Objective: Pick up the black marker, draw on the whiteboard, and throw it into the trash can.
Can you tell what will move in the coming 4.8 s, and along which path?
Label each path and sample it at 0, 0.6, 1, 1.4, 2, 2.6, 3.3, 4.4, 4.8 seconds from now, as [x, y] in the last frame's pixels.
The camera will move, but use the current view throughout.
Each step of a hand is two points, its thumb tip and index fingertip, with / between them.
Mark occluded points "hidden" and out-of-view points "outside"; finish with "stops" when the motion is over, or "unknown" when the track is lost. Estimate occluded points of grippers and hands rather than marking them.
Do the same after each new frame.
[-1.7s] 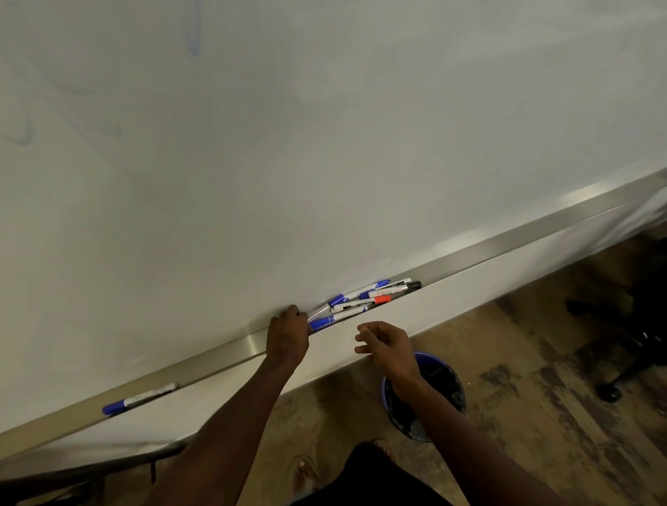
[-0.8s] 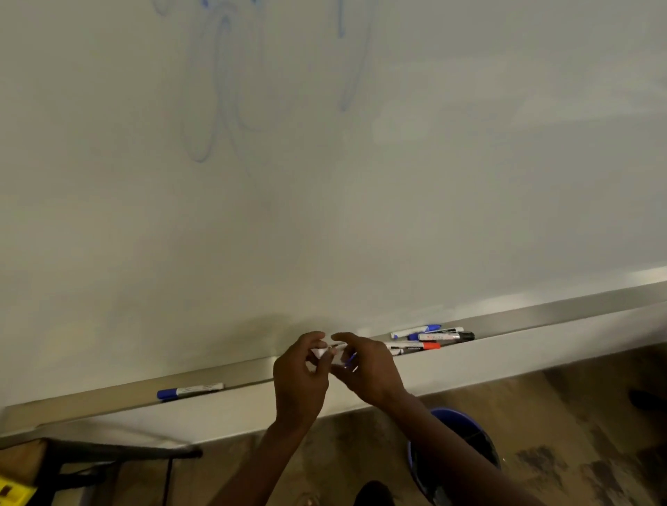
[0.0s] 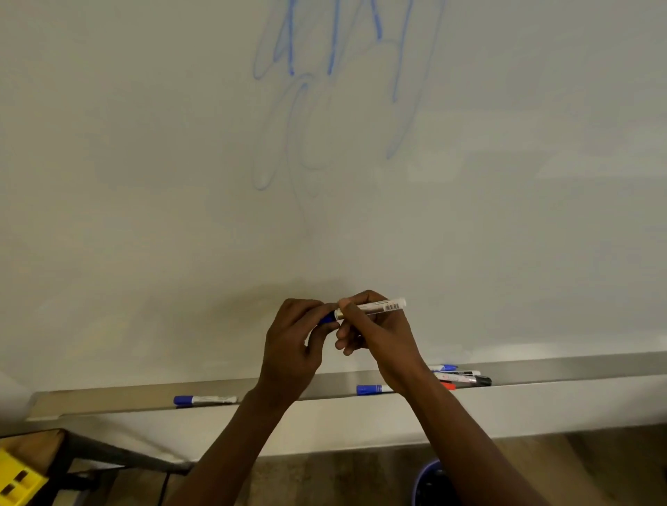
white marker with black tip: [365, 310] [455, 277] [443, 230] [430, 157] [425, 158] [459, 192] [466, 173] [452, 270] [426, 290]
dark blue marker cap: [327, 318] [259, 263] [256, 186] [239, 139] [238, 141] [239, 146] [241, 151] [303, 208] [347, 268]
left hand: [326, 320]/[326, 306] [266, 264]/[268, 262] [263, 188]/[251, 168] [249, 137]/[237, 101] [242, 141]/[228, 97] [240, 145]/[230, 106] [240, 150]/[228, 111] [296, 207]/[298, 185] [352, 278]/[348, 257]
right hand: [346, 301]/[340, 309] [423, 265]/[424, 278] [422, 218]/[415, 209] [408, 153]/[416, 142] [413, 144]/[419, 146] [454, 178]/[461, 183] [455, 160]/[462, 162] [443, 260]/[427, 260] [413, 275]/[401, 278]

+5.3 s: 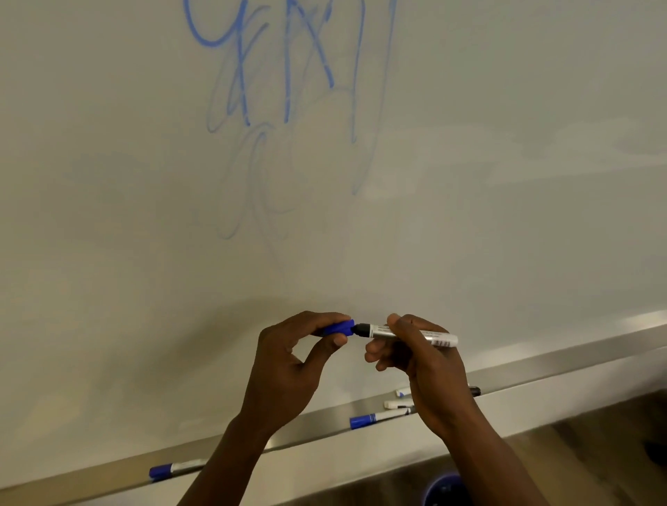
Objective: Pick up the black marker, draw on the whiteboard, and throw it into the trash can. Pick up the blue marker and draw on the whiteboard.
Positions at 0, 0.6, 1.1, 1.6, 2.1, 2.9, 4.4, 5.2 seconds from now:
white marker with black tip: [406, 335] [433, 360] [438, 379] [436, 383] [506, 468] outside hidden hidden
white marker with blue tip: [380, 417] [380, 417] [380, 417] [380, 417] [380, 417] [380, 417] [358, 402] [363, 310]
dark blue marker cap: [338, 329] [373, 355] [385, 367] [394, 377] [477, 460] hidden hidden hidden
blue marker cap: [362, 421] [362, 421] [362, 421] [362, 421] [362, 421] [362, 421] [337, 413] [330, 323]
left hand: [341, 334]/[345, 316] [373, 354]/[381, 348] [385, 371]/[396, 359] [396, 383]/[404, 372] [476, 456]/[478, 450] [476, 465]/[456, 444] [340, 414]/[342, 401] [322, 321]/[328, 320]
right hand: [396, 317]/[377, 330] [419, 342]/[407, 356] [428, 361]/[412, 372] [449, 379]/[432, 372] [535, 467]/[530, 465] [580, 495]/[568, 497] [364, 404]/[369, 418] [352, 300]/[340, 312]

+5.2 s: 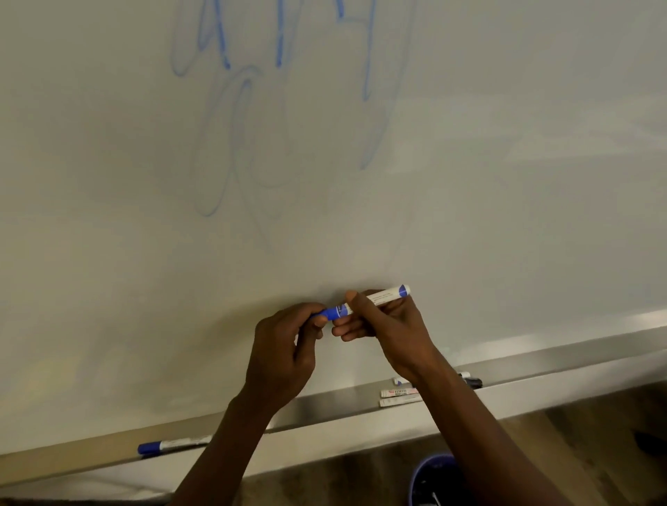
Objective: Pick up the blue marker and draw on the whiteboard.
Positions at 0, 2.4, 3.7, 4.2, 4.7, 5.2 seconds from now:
white marker with blue tip: [365, 303] [464, 189] [546, 37] outside [565, 100] [478, 203]
blue marker cap: [327, 315] [181, 196] [224, 163] [225, 167] [223, 170] [219, 174]
left hand: [318, 314]/[325, 311] [193, 188]/[172, 173] [231, 158]/[206, 145] [231, 161]/[208, 149] [233, 163]/[207, 155] [229, 168]/[205, 162]
right hand: [353, 292]/[339, 303] [468, 169]/[440, 159] outside outside [534, 55]/[546, 43] [449, 170]/[456, 167]

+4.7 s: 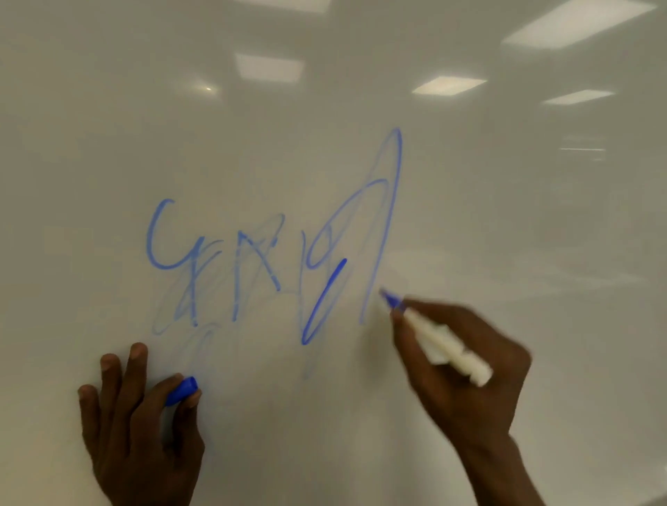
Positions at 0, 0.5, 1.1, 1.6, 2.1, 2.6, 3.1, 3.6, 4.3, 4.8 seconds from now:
white marker with blue tip: [438, 338] [404, 411] [384, 454] outside [326, 487] outside [385, 471] [431, 433] outside outside
blue marker cap: [182, 391] [180, 393] [182, 396] [173, 408] [174, 416] [177, 419] [179, 422] [184, 422] [188, 448] outside
left hand: [192, 385]/[170, 378] [188, 388]/[167, 381] [189, 390]/[170, 378] [189, 392]/[176, 380] [188, 399]/[176, 386] [188, 400]/[174, 389] [187, 404]/[171, 393] [182, 411]/[169, 398] [193, 429]/[176, 420] outside
right hand: [403, 319]/[409, 312] [370, 387]/[375, 384] [361, 425]/[362, 416] [277, 473]/[284, 455] [320, 444]/[323, 433] [342, 503]/[345, 489] [371, 428]/[377, 416] [410, 395]/[421, 383] [408, 490]/[391, 476] outside

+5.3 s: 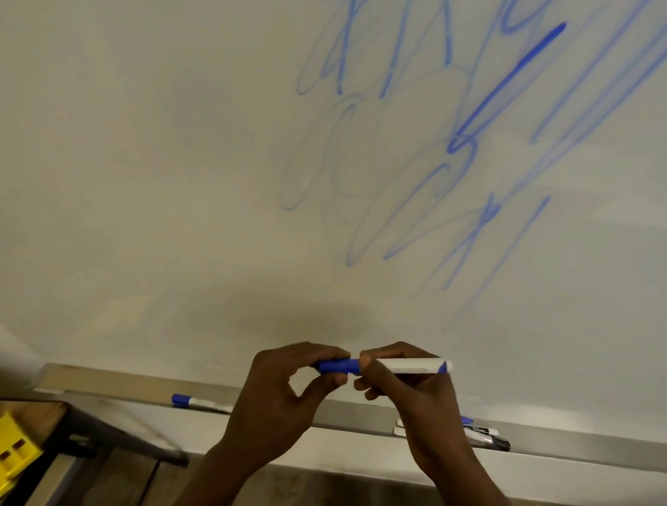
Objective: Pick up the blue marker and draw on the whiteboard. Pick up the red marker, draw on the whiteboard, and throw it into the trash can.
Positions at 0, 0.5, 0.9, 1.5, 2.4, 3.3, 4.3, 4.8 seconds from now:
white marker with blue tip: [390, 366] [328, 403] [242, 395] [192, 394] [191, 397] [213, 402] stops
white marker with red tip: [401, 432] [401, 432] [401, 432] [401, 432] [401, 432] [416, 436] [395, 424] [447, 349]
blue marker cap: [333, 366] [276, 405] [191, 397] [169, 388] [167, 393] [194, 397] stops
red marker cap: [450, 440] [450, 440] [450, 440] [450, 440] [450, 440] hidden hidden [386, 359]
left hand: [346, 374]/[350, 353] [316, 404]/[321, 387] [248, 392]/[254, 371] [182, 397]/[181, 376] [184, 410]/[177, 389] [388, 432]/[394, 401] [367, 422]/[371, 392] [395, 363]/[401, 356]
right hand: [360, 358]/[363, 354] [365, 362]/[340, 396] [283, 360]/[272, 387] [229, 401]/[231, 396] [226, 415]/[230, 393] [421, 445]/[418, 426] [383, 424]/[382, 413] [424, 335]/[421, 328]

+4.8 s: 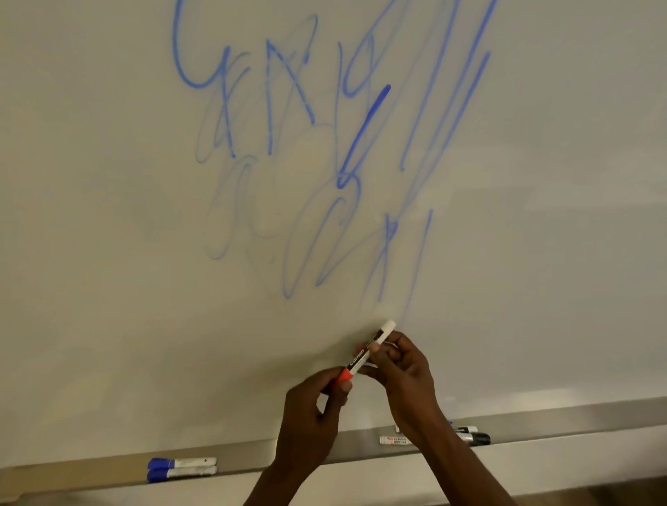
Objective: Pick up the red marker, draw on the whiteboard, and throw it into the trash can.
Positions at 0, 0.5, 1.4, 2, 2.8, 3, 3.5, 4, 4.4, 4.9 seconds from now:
white marker with red tip: [366, 355] [402, 321] [391, 252] [440, 251] [400, 315] [396, 326] [404, 330] [425, 340] [501, 455] outside
red marker cap: [344, 378] [322, 352] [180, 209] [197, 223] [317, 303] [322, 310] [347, 324] [377, 332] [462, 436] outside
left hand: [348, 380]/[354, 372] [307, 352]/[319, 362] [187, 208]/[184, 201] [199, 221]/[195, 213] [330, 309]/[316, 287] [335, 315]/[323, 295] [349, 326]/[352, 313] [387, 340]/[389, 323] [463, 441]/[469, 432] outside
right hand: [369, 347]/[368, 342] [372, 300]/[373, 328] [379, 230]/[380, 225] [426, 224]/[429, 228] [383, 301]/[366, 294] [369, 307]/[356, 304] [383, 303]/[368, 316] [440, 333]/[429, 329] [539, 466]/[558, 470] outside

